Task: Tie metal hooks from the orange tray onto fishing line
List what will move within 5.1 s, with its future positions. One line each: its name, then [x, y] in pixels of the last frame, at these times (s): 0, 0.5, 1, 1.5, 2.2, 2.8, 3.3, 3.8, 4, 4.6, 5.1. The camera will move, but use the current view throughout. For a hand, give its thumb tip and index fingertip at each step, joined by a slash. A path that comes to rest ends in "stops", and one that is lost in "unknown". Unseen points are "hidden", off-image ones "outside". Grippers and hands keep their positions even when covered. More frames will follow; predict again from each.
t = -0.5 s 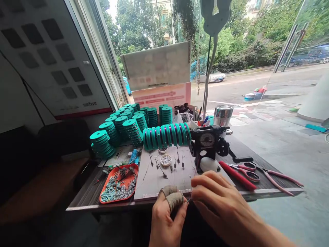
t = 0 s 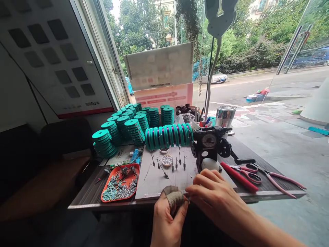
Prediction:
thin fishing line: [187, 194] [187, 194] [186, 194] [183, 199] [186, 200] [187, 201] [177, 192] [195, 199] [200, 204] [198, 204] [200, 208]
small metal hook: [188, 199] [187, 198] [186, 199] hidden hidden hidden hidden [198, 208] [200, 210] [198, 209] [200, 212]
left hand: [188, 199]/[190, 202] [184, 202]/[192, 200] [187, 198]/[189, 205] [192, 202]/[195, 204] [191, 201]/[194, 196] [193, 202]/[194, 203] [179, 202]/[180, 198] [201, 210]/[200, 211] [205, 213]/[203, 213] [204, 211]/[200, 209] [206, 214]/[203, 213]
right hand: [191, 195]/[189, 199] [192, 195]/[191, 202] [191, 195]/[191, 206] [188, 200]/[190, 206] [192, 201]/[197, 213] [194, 203]/[196, 211] [177, 187]/[180, 187] [190, 187]/[188, 191] [206, 226]/[204, 224] [201, 220]/[193, 217] [201, 222]/[195, 218]

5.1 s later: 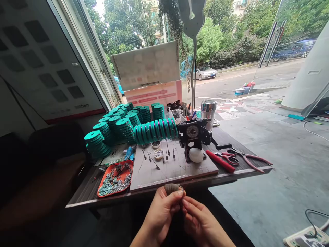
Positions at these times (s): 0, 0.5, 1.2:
thin fishing line: [182, 189] [186, 191] [173, 185]
left hand: [186, 192]/[185, 193] [188, 190]/[186, 191] [183, 185]/[180, 194]
right hand: [184, 200]/[180, 199] [187, 198]/[188, 205] [173, 186]/[175, 190]

